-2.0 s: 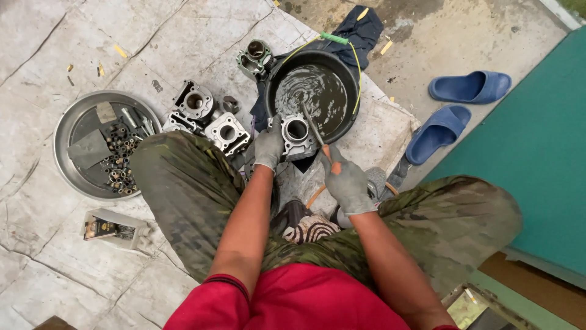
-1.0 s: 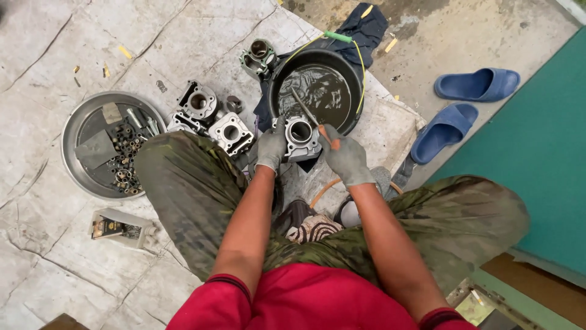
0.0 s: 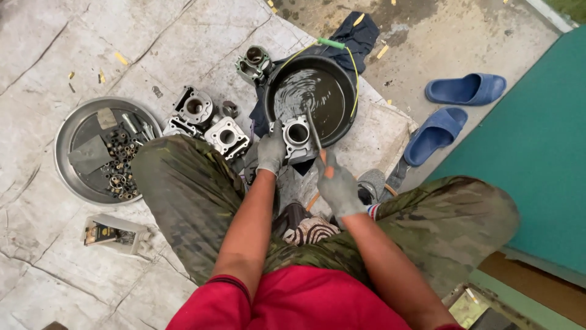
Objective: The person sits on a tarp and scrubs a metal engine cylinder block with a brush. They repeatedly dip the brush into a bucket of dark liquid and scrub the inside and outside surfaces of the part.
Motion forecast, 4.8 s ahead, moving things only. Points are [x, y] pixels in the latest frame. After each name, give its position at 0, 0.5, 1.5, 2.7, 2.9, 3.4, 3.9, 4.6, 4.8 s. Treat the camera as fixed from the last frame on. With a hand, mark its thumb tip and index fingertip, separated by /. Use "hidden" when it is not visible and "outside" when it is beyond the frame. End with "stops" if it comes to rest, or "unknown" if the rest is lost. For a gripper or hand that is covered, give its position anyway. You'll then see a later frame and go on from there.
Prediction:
wire brush with orange handle: [319, 144] [331, 135] [329, 120] [323, 123] [324, 140] [324, 123] [325, 147] [322, 142] [323, 122]
left hand: [281, 120]/[275, 138] [275, 131]/[273, 144] [292, 141]/[291, 152] [304, 138]/[300, 151] [305, 136]/[301, 149] [304, 138]/[302, 151] [304, 136]/[297, 152] [306, 139]/[302, 152] [305, 134]/[303, 147]
right hand: [312, 165]/[322, 153] [328, 146]/[334, 139] [326, 124]/[332, 122] [327, 135]/[330, 122] [319, 156]/[331, 136] [323, 138]/[326, 126] [323, 160]/[330, 152] [320, 154]/[328, 148] [321, 141]/[326, 142]

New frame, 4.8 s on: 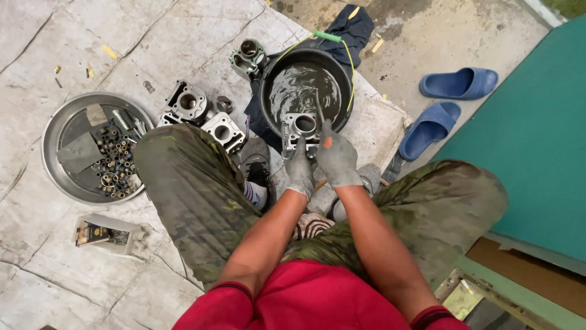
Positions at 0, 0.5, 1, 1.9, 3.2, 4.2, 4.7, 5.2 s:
wire brush with orange handle: [321, 118] [324, 132] [339, 111] [327, 139] [321, 116] [331, 125] [322, 116] [326, 125]
right hand: [320, 137]/[325, 138] [320, 148]/[328, 131] [337, 121]/[340, 113] [330, 151]/[336, 140] [324, 130]/[327, 117] [336, 139]/[339, 128] [325, 134]/[326, 116] [330, 142]/[332, 126]

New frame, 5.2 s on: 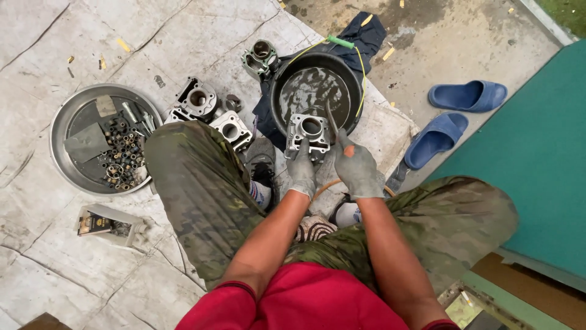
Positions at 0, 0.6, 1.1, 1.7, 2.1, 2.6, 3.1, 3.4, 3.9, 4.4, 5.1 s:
wire brush with orange handle: [335, 129] [336, 132] [343, 140] [341, 140] [340, 143] [337, 131] [339, 135] [331, 130] [330, 141] [332, 124] [330, 129]
right hand: [338, 146]/[341, 130] [341, 141]/[343, 129] [353, 148]/[354, 137] [346, 149]/[348, 137] [343, 155]/[343, 142] [338, 143]/[343, 134] [343, 146]/[346, 134] [330, 144]/[333, 131] [330, 155]/[335, 149] [333, 140]/[336, 127] [327, 140]/[332, 142]

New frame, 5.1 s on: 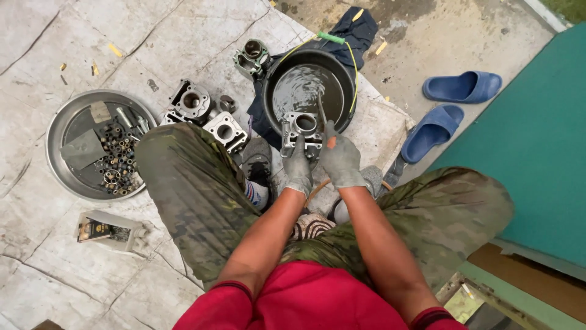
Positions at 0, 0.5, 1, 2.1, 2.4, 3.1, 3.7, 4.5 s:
wire brush with orange handle: [324, 124] [327, 142] [325, 128] [324, 131] [325, 138] [325, 136] [326, 123] [327, 129]
right hand: [322, 135]/[327, 136] [321, 158]/[328, 146] [323, 144]/[329, 131] [322, 145]/[329, 132] [322, 153]/[332, 136] [321, 152]/[330, 135] [325, 135]/[333, 124] [324, 144]/[332, 130]

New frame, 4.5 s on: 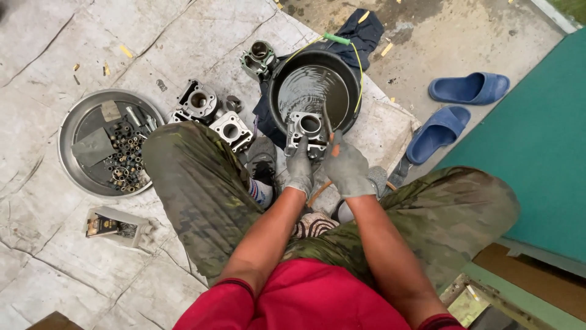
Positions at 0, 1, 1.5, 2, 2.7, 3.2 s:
silver metal engine cylinder block: [307, 134] [305, 128] [314, 104] [318, 127] [319, 130] [320, 132]
wire brush with orange handle: [330, 131] [360, 119] [361, 122] [365, 123] [361, 126] [357, 126]
left hand: [307, 132]/[299, 146] [302, 122]/[300, 132] [328, 123]/[307, 113] [320, 145]/[320, 145] [324, 148]/[325, 145] [325, 151]/[326, 148]
right hand: [327, 145]/[335, 132] [363, 132]/[371, 124] [367, 130]/[372, 122] [369, 130]/[375, 121] [365, 135]/[371, 124] [360, 134]/[367, 125]

